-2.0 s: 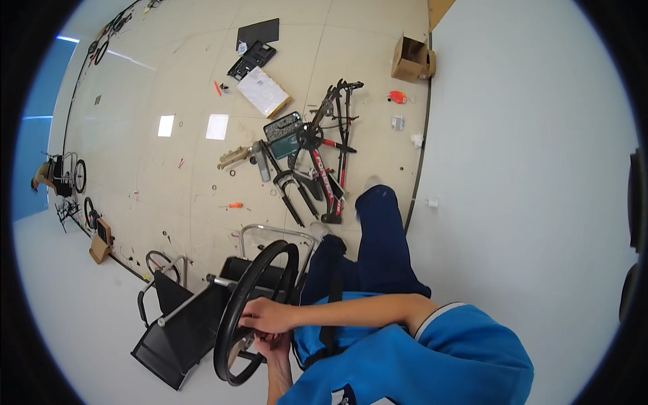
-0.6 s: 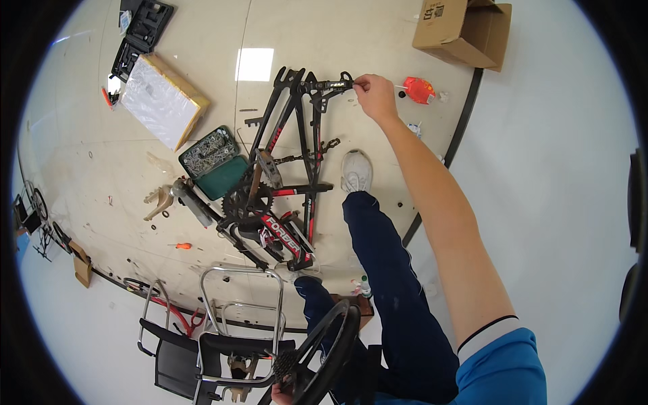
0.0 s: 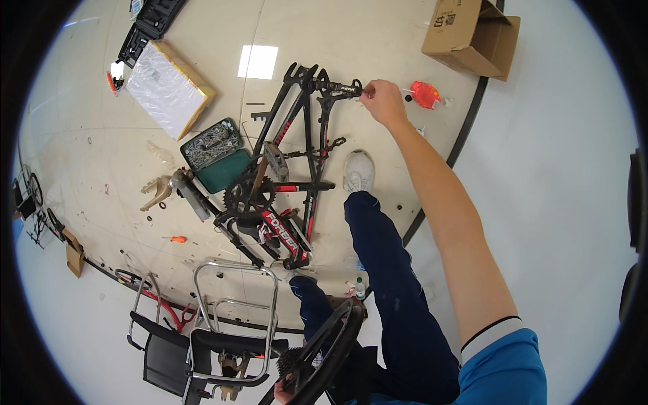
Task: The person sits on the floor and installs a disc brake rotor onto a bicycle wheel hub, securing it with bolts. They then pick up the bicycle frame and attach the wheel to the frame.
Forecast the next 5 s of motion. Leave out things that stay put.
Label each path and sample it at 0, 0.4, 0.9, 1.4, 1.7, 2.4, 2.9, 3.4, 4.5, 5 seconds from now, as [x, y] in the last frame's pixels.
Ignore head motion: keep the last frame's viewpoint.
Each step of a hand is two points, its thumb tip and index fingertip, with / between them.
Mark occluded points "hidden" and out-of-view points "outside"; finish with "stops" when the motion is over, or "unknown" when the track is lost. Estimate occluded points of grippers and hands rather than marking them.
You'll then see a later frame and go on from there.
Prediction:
black bicycle wheel with disc rotor: [320, 356] [320, 355] [320, 355] [322, 358] [318, 369] [305, 396] outside outside outside [239, 368]
black and red bicycle frame: [294, 170] [292, 170] [292, 171] [289, 189] [277, 230] [255, 293] [260, 288] [247, 306] [255, 366] [283, 300]
left hand: [277, 375]/[285, 367] [282, 374]/[290, 367] [285, 375]/[292, 367] [293, 377]/[301, 370] [295, 383]/[301, 376] [289, 387]/[290, 385] [300, 393]/[300, 391] [302, 391]/[301, 389] [280, 393]/[279, 392] [250, 329]/[248, 325]
right hand: [362, 99]/[365, 97] [347, 111]/[354, 102] [328, 111]/[344, 105] [329, 144]/[355, 134] [317, 196]/[339, 181] [270, 267]/[295, 257] [285, 283]/[305, 271] [269, 323]/[271, 310] outside [420, 347]/[424, 339]

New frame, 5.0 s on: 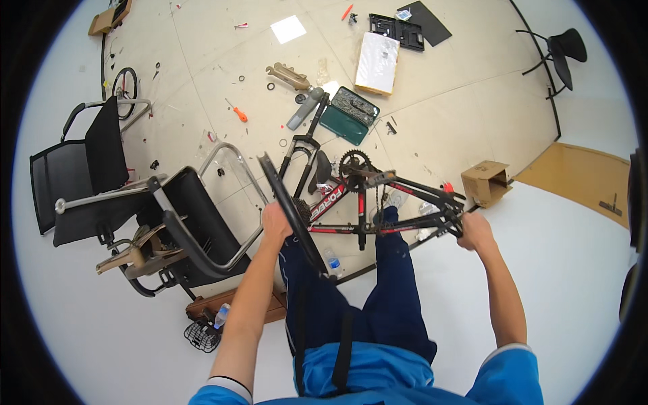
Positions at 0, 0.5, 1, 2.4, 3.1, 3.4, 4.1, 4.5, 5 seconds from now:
black bicycle wheel with disc rotor: [294, 215] [301, 181] [306, 179] [310, 225] stops
black and red bicycle frame: [364, 200] [372, 199] [373, 201] [376, 215] [349, 231] [337, 249] [336, 247] [327, 247] [324, 245]
left hand: [292, 208]/[286, 206] [303, 182]/[303, 174] [305, 189]/[305, 176] [429, 265]/[437, 244] [373, 268]/[370, 247] [332, 281]/[325, 259] [321, 281]/[313, 269] [301, 248]/[289, 246] [307, 249]/[290, 248]
right hand: [463, 239]/[468, 230] [473, 239]/[480, 229] [475, 241]/[482, 230] [433, 248]/[438, 241] [360, 259]/[365, 255] [318, 295]/[328, 277] [378, 233]/[375, 228] [352, 239]/[352, 232] [351, 245]/[354, 236]

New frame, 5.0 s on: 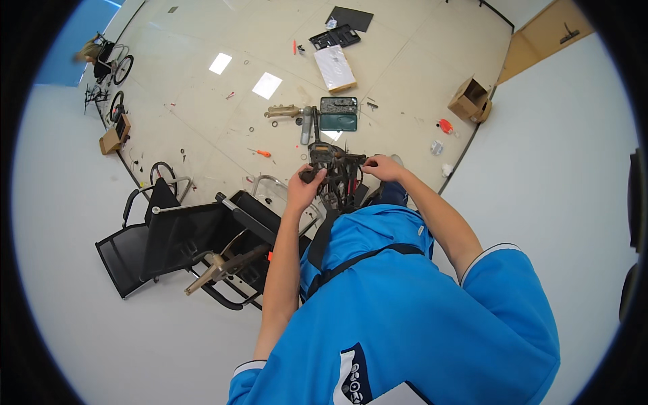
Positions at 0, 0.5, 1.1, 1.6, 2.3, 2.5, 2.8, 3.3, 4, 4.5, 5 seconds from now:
left hand: [323, 171]/[315, 179] [314, 181]/[309, 183] [322, 182]/[317, 189] [323, 194]/[318, 200] [320, 196]/[324, 206] [308, 191]/[322, 203] [312, 193]/[321, 204] [315, 189]/[320, 186] [325, 183]/[328, 183] [320, 186]/[330, 201] [326, 190]/[332, 202]
right hand: [361, 170]/[364, 169] [352, 173]/[356, 172] [331, 172]/[332, 169] [324, 195]/[323, 166] [330, 194]/[328, 174] [333, 190]/[330, 171] [333, 190]/[331, 171] [336, 183]/[333, 165] [342, 180]/[340, 162] [341, 181]/[336, 162] [342, 173]/[343, 169]

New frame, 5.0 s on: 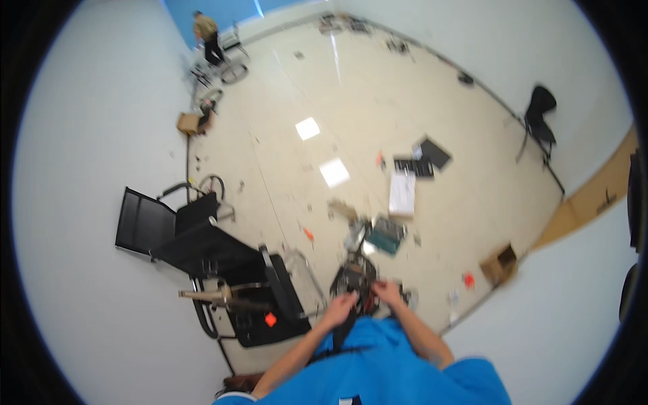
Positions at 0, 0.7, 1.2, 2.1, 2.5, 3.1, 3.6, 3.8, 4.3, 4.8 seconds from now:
left hand: [356, 294]/[354, 304] [358, 296]/[359, 306] [363, 298]/[347, 283] [361, 300]/[359, 292] [364, 308]/[361, 302] [364, 311]/[361, 303] [364, 312]/[360, 306] [363, 314]/[359, 308] [366, 316]/[362, 311] [374, 319]/[372, 309]
right hand: [371, 286]/[373, 283] [373, 286]/[373, 288] [372, 291]/[375, 280] [364, 310]/[366, 285] [366, 313]/[363, 292] [368, 299]/[365, 306] [367, 301]/[365, 305] [367, 297]/[364, 294] [373, 309]/[368, 304] [383, 304]/[384, 302]

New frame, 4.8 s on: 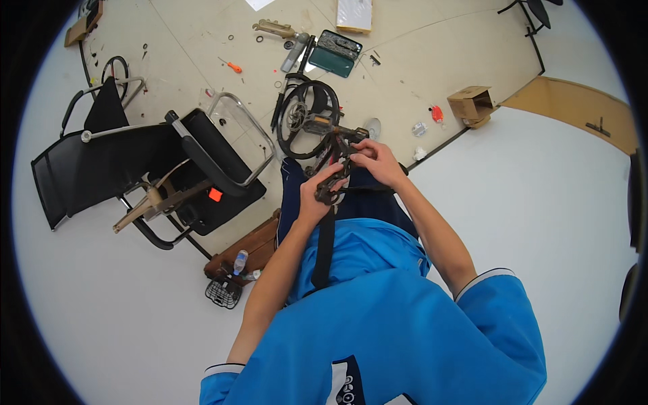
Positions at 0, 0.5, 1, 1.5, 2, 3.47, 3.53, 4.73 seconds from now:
black and red bicycle frame: [339, 150] [324, 151] [323, 154] [306, 160] [299, 165] [303, 166] [303, 166] [315, 150]
left hand: [344, 182]/[339, 167] [343, 177]/[335, 163] [346, 177]/[338, 164] [332, 183]/[325, 169] [328, 188]/[320, 173] [348, 176]/[336, 162] [348, 178]/[336, 164] [400, 210]/[390, 177]
right hand: [352, 157]/[353, 153] [344, 152]/[343, 149] [343, 154]/[342, 151] [324, 161]/[321, 154] [323, 165]/[322, 161] [330, 152]/[342, 161] [329, 155]/[341, 163] [378, 159]/[400, 165]

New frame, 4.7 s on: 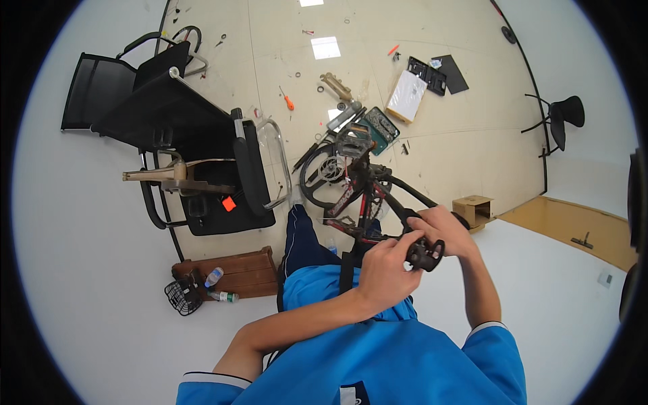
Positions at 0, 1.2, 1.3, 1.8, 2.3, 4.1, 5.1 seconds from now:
black and red bicycle frame: [369, 197] [416, 208] [417, 211] [404, 209] [393, 212] [311, 216] [298, 203]
black smartphone with charging cable: hidden hidden hidden hidden hidden [366, 214] [341, 211]
left hand: [418, 260]/[422, 232] [430, 263]/[440, 244] [427, 263]/[437, 246] [412, 263]/[421, 247] [377, 260]/[384, 245] [284, 203]/[281, 212] [294, 192]/[287, 193]
right hand: [411, 220]/[422, 231] [437, 233]/[437, 251] [433, 235]/[432, 254] [421, 237]/[419, 257] [387, 238]/[387, 250] [358, 244]/[353, 248] [334, 210]/[339, 213]

